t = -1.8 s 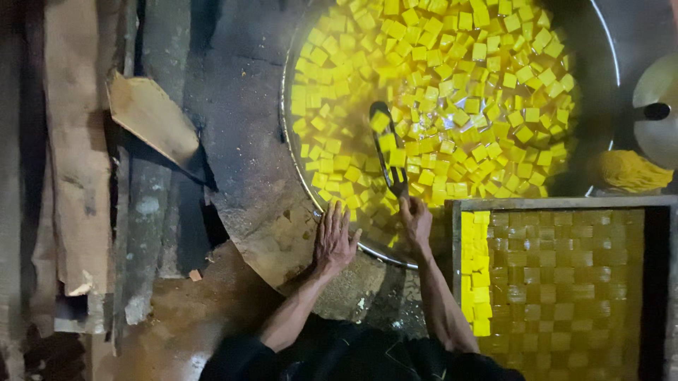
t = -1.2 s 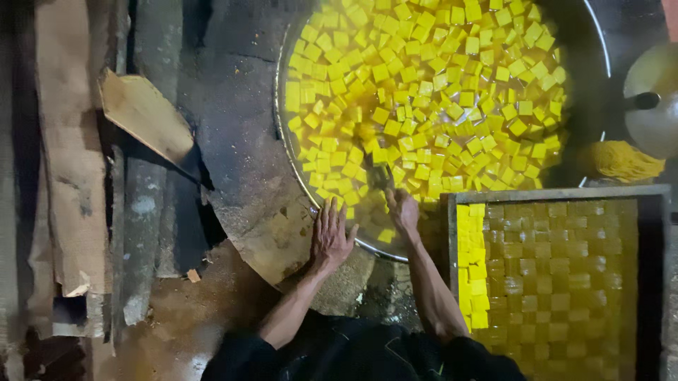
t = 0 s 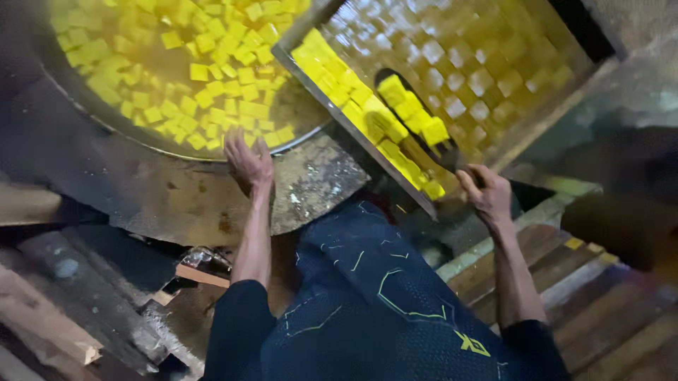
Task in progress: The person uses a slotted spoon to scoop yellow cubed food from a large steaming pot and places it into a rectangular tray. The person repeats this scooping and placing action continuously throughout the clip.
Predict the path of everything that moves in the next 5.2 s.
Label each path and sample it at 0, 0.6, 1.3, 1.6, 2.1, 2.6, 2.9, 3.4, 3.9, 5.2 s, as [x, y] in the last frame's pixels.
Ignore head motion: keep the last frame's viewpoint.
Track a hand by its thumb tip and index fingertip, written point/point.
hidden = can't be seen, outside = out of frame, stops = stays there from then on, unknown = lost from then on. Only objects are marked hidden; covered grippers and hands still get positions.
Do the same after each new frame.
long dark slotted spatula: [436, 146] [472, 160] [396, 132] [258, 110] [216, 79] [175, 65] [224, 101] [231, 74] [271, 44] [240, 98]
scoop of yellow tofu cubes: [412, 110] [413, 154] hidden hidden hidden hidden hidden hidden hidden hidden
scoop of yellow tofu cubes: hidden hidden hidden hidden hidden [156, 50] [211, 80] [223, 47] outside [333, 45]
left hand: [262, 138]/[240, 126] [392, 152]/[386, 129] [328, 152]/[313, 130] [241, 147]/[215, 136] [234, 141]/[205, 130] [234, 141]/[207, 130] [233, 143]/[206, 132] [237, 144]/[211, 133] [248, 142]/[225, 133] [222, 145]/[197, 136]
right hand: [461, 174]/[467, 166] [485, 199]/[499, 194] [411, 177]/[411, 174] [286, 123]/[300, 127] [232, 96]/[245, 96] [202, 75]/[215, 81] [244, 110]/[253, 117] [247, 97]/[258, 96] [305, 76]/[308, 72] [283, 119]/[289, 117]

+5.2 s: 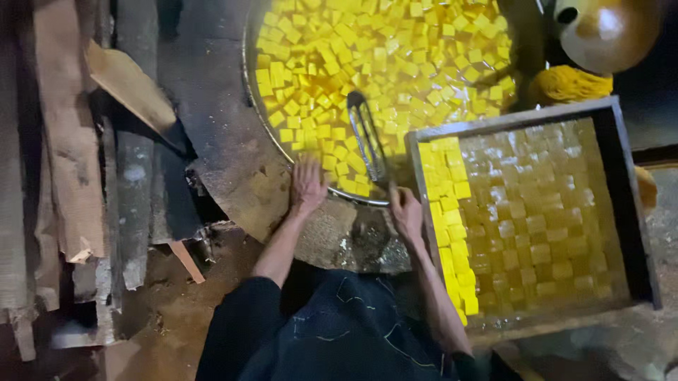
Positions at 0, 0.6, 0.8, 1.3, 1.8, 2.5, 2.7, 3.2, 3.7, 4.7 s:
long dark slotted spatula: [373, 157] [344, 123] [348, 117] [336, 81] [345, 111] [348, 126] [347, 127] [339, 113] [329, 99] [481, 268]
scoop of yellow tofu cubes: hidden hidden hidden hidden hidden [339, 102] [340, 104] [327, 96] [315, 72] [459, 224]
left hand: [329, 176]/[316, 157] [325, 168]/[310, 150] [323, 163]/[308, 146] [326, 165]/[312, 147] [327, 170]/[312, 154] [328, 168]/[314, 152] [328, 169]/[314, 154] [327, 169]/[312, 153] [329, 169]/[316, 154] [419, 212]/[419, 193]
right hand: [394, 193]/[396, 193] [350, 140]/[357, 148] [353, 135]/[361, 143] [341, 96]/[347, 109] [351, 128]/[359, 138] [358, 145]/[362, 155] [355, 143]/[362, 149] [348, 132]/[358, 136] [339, 120]/[346, 121] [481, 318]/[495, 303]

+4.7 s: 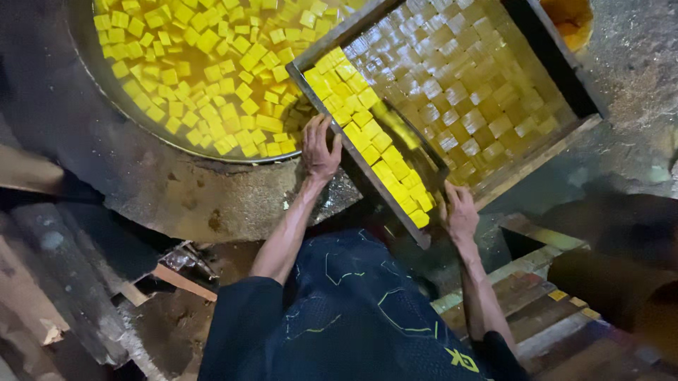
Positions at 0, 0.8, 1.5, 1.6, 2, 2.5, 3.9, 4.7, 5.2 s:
long dark slotted spatula: [424, 159] [470, 187] [297, 105] [281, 107] [256, 91] [257, 82] [476, 179] [541, 185] [474, 149]
scoop of yellow tofu cubes: [394, 129] [406, 146] [417, 129] [417, 129] [417, 129] [417, 129] hidden hidden hidden
scoop of yellow tofu cubes: hidden hidden hidden hidden hidden hidden [458, 144] [437, 168] [445, 181]
left hand: [338, 137]/[328, 119] [417, 142]/[420, 128] [254, 145]/[234, 131] [253, 144]/[231, 131] [241, 136]/[216, 126] [239, 135]/[214, 125] [266, 130]/[251, 114] [463, 199]/[469, 181] [421, 182]/[429, 170]
right hand: [442, 203]/[448, 183] [466, 234]/[476, 223] [331, 133]/[337, 138] [305, 123]/[316, 127] [272, 107]/[288, 109] [271, 98]/[284, 102] [496, 209]/[507, 203] [530, 224]/[535, 226] [469, 194]/[465, 195]

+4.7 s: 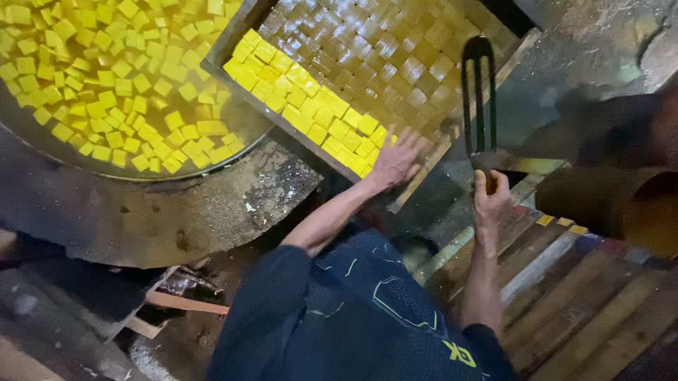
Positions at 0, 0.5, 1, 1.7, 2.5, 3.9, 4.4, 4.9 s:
long dark slotted spatula: [481, 132] [404, 114] [207, 126] [162, 88] [180, 95] [163, 82] [123, 73] [200, 113]
scoop of yellow tofu cubes: [381, 140] [393, 151] [393, 151] hidden hidden hidden hidden hidden
left hand: [415, 164]/[416, 145] [366, 159]/[371, 145] [195, 175]/[168, 167] [186, 174]/[160, 167] stops
right hand: [478, 174]/[486, 174] [410, 160]/[409, 161] [229, 134]/[244, 129] [183, 104]/[200, 103] [195, 108]/[212, 110] [179, 96]/[195, 92] [152, 91]/[165, 94] [218, 128]/[235, 123]

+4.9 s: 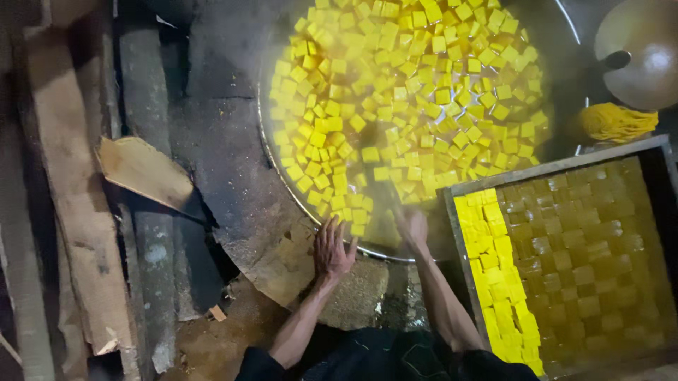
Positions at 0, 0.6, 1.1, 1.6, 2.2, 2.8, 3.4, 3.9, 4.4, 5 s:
long dark slotted spatula: [388, 188] [386, 159] [387, 200] [395, 181] [549, 285] [531, 266] [567, 318] [561, 347] [562, 285] [363, 121]
scoop of yellow tofu cubes: hidden [374, 122] [374, 176] [382, 141] [549, 238] [510, 223] [508, 223] [504, 225] [519, 211] [519, 211]
left hand: [356, 240]/[342, 220] [357, 234]/[345, 215] [358, 236]/[345, 216] [355, 234]/[343, 217] [427, 252]/[423, 232] [466, 255]/[468, 236] [501, 195]/[502, 192] [520, 203]/[523, 199] [386, 199]/[376, 180] [333, 214]/[314, 196]
right hand: [394, 211]/[405, 214] [395, 183]/[398, 182] [392, 209]/[401, 210] [405, 205]/[406, 205] [555, 309]/[556, 306] [521, 290]/[531, 289] [545, 351]/[550, 351] [541, 376]/[547, 378] [539, 321]/[533, 322] [378, 137]/[381, 150]

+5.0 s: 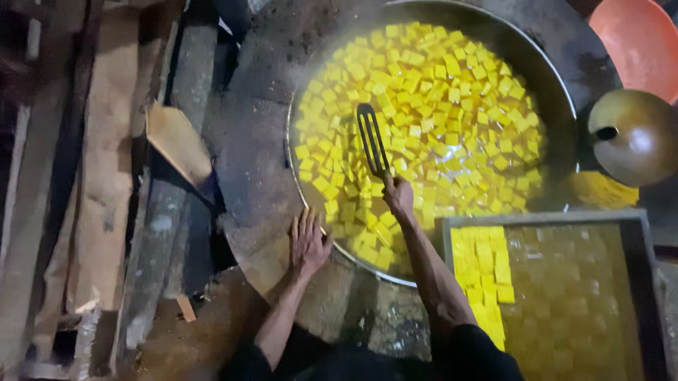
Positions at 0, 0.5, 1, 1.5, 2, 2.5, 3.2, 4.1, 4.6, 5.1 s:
long dark slotted spatula: [376, 156] [376, 91] [370, 114] [384, 115] [391, 115] [387, 97] [499, 254] outside outside [408, 221]
left hand: [332, 232]/[317, 212] [333, 227]/[317, 207] [332, 225]/[316, 204] [334, 223]/[319, 202] [334, 223]/[318, 202] [329, 222]/[318, 203] [345, 237]/[335, 223] [515, 311]/[529, 292] [479, 312]/[486, 300] [359, 232]/[350, 212]
right hand: [387, 172]/[386, 185] [388, 120]/[392, 104] [381, 129]/[382, 141] [391, 137]/[390, 144] [398, 130]/[397, 142] [391, 116]/[390, 125] [502, 302]/[500, 298] outside outside [422, 250]/[419, 257]

